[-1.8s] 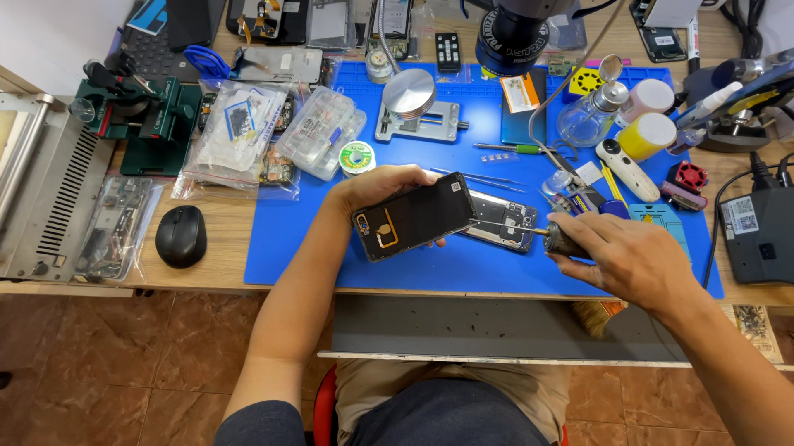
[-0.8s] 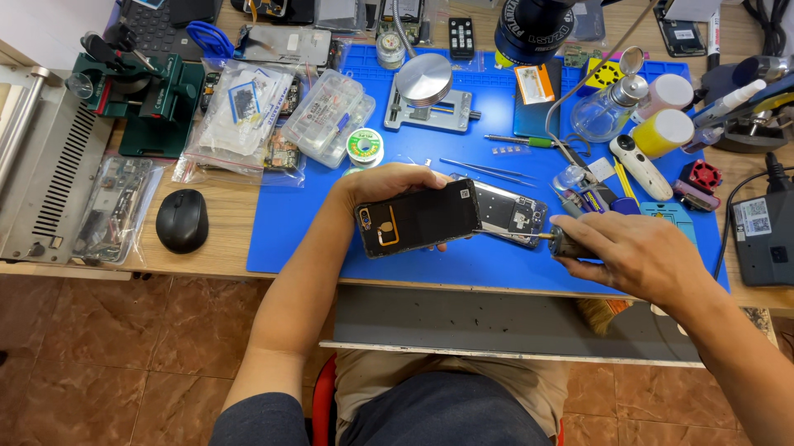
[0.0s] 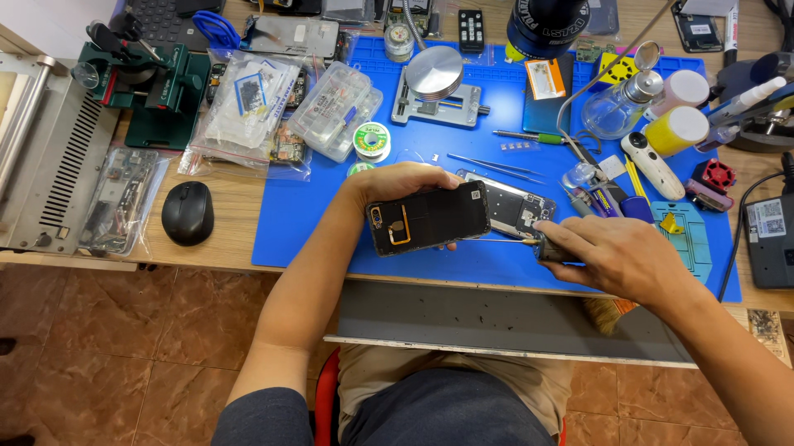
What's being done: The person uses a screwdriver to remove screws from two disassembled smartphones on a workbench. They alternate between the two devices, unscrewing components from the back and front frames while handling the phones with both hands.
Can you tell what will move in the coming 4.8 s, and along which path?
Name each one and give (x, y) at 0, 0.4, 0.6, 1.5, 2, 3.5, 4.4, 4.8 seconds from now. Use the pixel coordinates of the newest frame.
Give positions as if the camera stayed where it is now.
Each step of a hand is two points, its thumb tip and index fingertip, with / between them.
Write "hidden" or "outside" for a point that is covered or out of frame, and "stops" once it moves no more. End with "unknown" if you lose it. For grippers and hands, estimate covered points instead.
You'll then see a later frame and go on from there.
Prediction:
black phone back cover with orange flex cable: (428, 218) (428, 218) (428, 216) (431, 218) (432, 215) (449, 210) (460, 194) (463, 179)
dark electric screwdriver with long thin shaft: (551, 248) (546, 247) (546, 246) (541, 245) (532, 244) (527, 249) (534, 252) (549, 246)
left hand: (458, 191)/(476, 215) (457, 189)/(474, 213) (457, 188)/(472, 210) (459, 193)/(474, 215) (460, 189)/(474, 210) (485, 190)/(497, 194) (488, 163)/(497, 173) (470, 142)/(494, 157)
right hand: (549, 271)/(542, 234) (544, 270)/(536, 233) (543, 268)/(535, 229) (545, 269)/(531, 231) (538, 268)/(525, 230) (528, 268)/(518, 235) (532, 272)/(526, 237) (545, 270)/(547, 233)

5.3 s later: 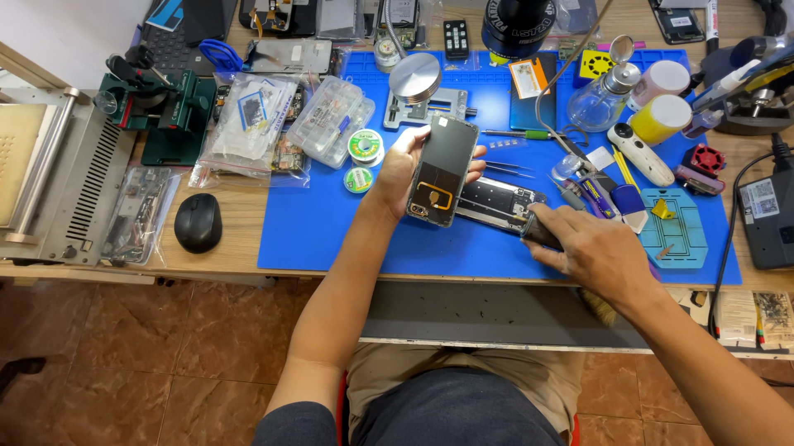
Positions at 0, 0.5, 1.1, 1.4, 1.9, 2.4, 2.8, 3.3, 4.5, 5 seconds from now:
black phone back cover with orange flex cable: (442, 171) (437, 171) (434, 165) (431, 163) (430, 163) (430, 163) (427, 161) (410, 165) (382, 188) (378, 186)
dark electric screwdriver with long thin shaft: (536, 229) (532, 226) (526, 224) (521, 231) (521, 230) (518, 235) (517, 233) (518, 239) (501, 269) (501, 267)
left hand: (434, 136)/(470, 142) (430, 136)/(464, 143) (423, 132)/(467, 144) (418, 131)/(462, 139) (418, 131)/(461, 137) (417, 132)/(461, 140) (417, 128)/(455, 134) (381, 137)/(427, 129) (334, 192)/(380, 146) (329, 192)/(375, 142)
right hand: (529, 253)/(537, 217) (522, 249)/(532, 213) (522, 247)/(527, 209) (517, 254)/(518, 215) (516, 250)/(520, 215) (514, 259)/(515, 220) (513, 256)/(516, 221) (511, 263)/(516, 228) (487, 293)/(495, 252) (488, 291)/(498, 252)

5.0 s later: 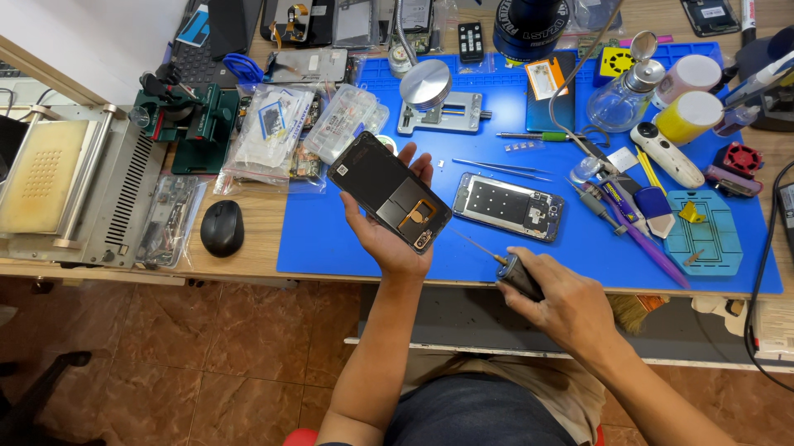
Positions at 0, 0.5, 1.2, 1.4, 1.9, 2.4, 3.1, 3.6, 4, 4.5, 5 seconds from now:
black phone back cover with orange flex cable: (390, 193) (389, 192) (386, 191) (386, 193) (386, 194) (384, 194) (378, 197) (379, 199) (378, 199) (383, 202) (374, 198)
dark electric screwdriver with long thin shaft: (516, 274) (514, 275) (510, 277) (506, 282) (503, 285) (498, 291) (486, 301) (479, 303) (482, 303) (480, 303) (497, 298)
left hand: (341, 201)/(386, 150) (340, 203)/(384, 152) (337, 203)/(382, 150) (338, 205)/(382, 151) (338, 205)/(383, 151) (338, 209)/(380, 152) (333, 217)/(382, 160) (332, 218)/(382, 162) (330, 217)/(382, 161) (337, 220)/(388, 164) (327, 215)/(381, 161)
right hand: (502, 298)/(512, 258) (502, 296)/(512, 258) (499, 301)/(508, 260) (492, 305)/(499, 264) (490, 307)/(497, 266) (486, 311)/(492, 273) (478, 323)/(482, 283) (469, 325)/(472, 285) (473, 325)/(475, 285) (470, 325)/(473, 285) (486, 320)/(491, 279)

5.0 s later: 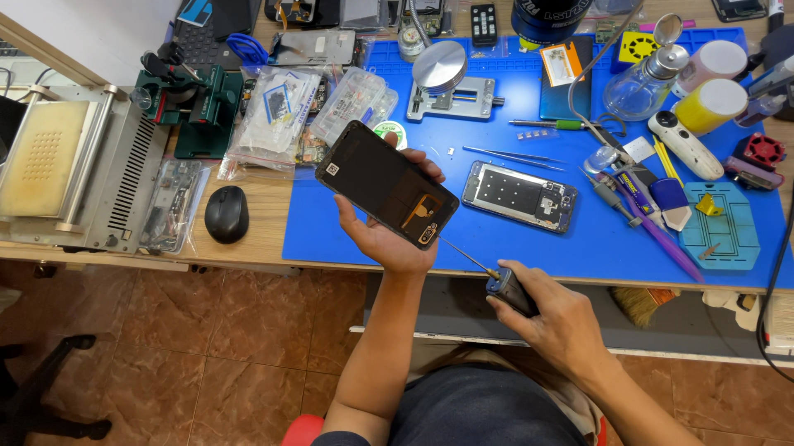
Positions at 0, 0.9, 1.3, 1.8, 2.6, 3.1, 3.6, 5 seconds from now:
black phone back cover with orange flex cable: (387, 185) (389, 184) (388, 184) (388, 186) (392, 185) (399, 185) (399, 187) (414, 188)
dark electric screwdriver with long thin shaft: (507, 289) (509, 286) (506, 289) (503, 291) (522, 274) (524, 272) (533, 273) (544, 257)
left hand: (338, 201)/(394, 145) (342, 199)/(396, 144) (340, 200)/(396, 146) (341, 201)/(396, 146) (342, 197)/(400, 143) (347, 194)/(407, 144) (345, 196)/(400, 144) (416, 208)/(413, 182)
right hand: (496, 310)/(502, 269) (499, 308)/(507, 267) (495, 310)/(501, 270) (492, 313)/(498, 273) (504, 296)/(520, 255) (508, 293)/(523, 252) (521, 294)/(528, 255) (532, 281)/(542, 245)

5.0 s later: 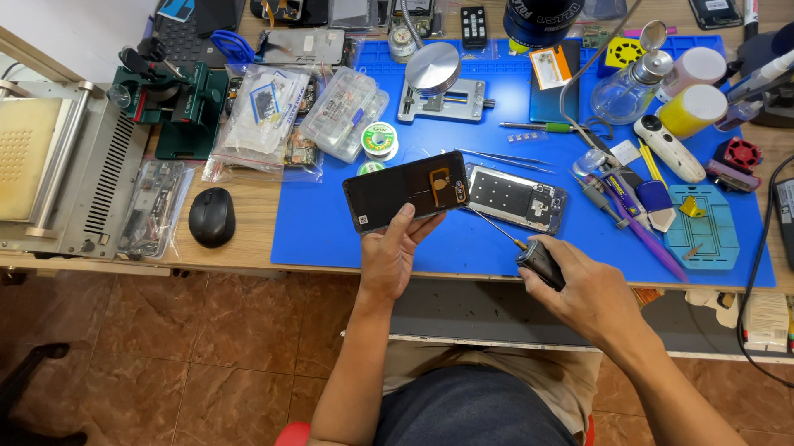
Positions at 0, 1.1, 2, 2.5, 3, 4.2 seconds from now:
black phone back cover with orange flex cable: (407, 192) (411, 189) (413, 188) (417, 188) (419, 187) (427, 185)
dark electric screwdriver with long thin shaft: (536, 260) (523, 261) stops
left hand: (410, 212)/(407, 186) (405, 203)/(413, 183) (393, 207)/(414, 191) (397, 207)/(420, 190) (385, 205)/(419, 184) (356, 204)/(417, 178)
right hand: (525, 284)/(534, 248) (509, 284)/(517, 250) (508, 285)/(516, 250) (500, 286)/(508, 250) (502, 286)/(507, 249) (507, 285)/(514, 250)

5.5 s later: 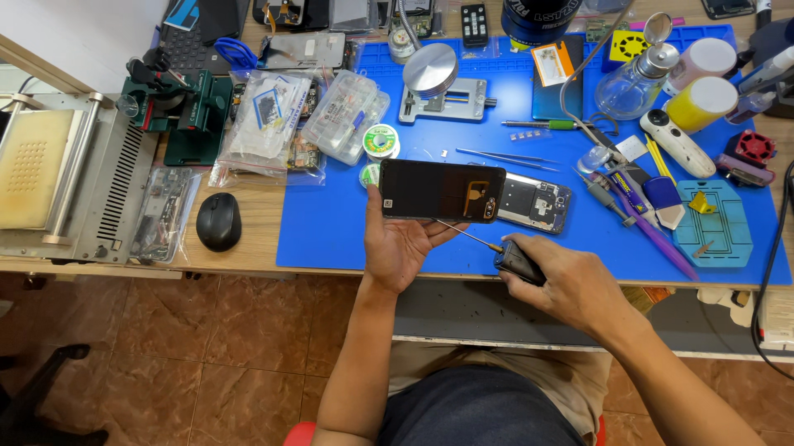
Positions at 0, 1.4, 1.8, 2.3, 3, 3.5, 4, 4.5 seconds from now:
black phone back cover with orange flex cable: (442, 191) (444, 192) (450, 193) (458, 195) (459, 199) (446, 193) (456, 196) (452, 196)
dark electric screwdriver with long thin shaft: (515, 260) (507, 260) (504, 262) (498, 263) stops
left hand: (369, 195)/(438, 186) (372, 192)/(434, 179) (380, 193)/(441, 182) (391, 197)/(450, 184) (393, 198)/(450, 188) (378, 196)/(435, 183) (387, 200)/(437, 182) (384, 197)/(439, 174)
right hand: (507, 285)/(510, 246) (499, 285)/(503, 246) (494, 286)/(499, 248) (487, 287)/(491, 248) stops

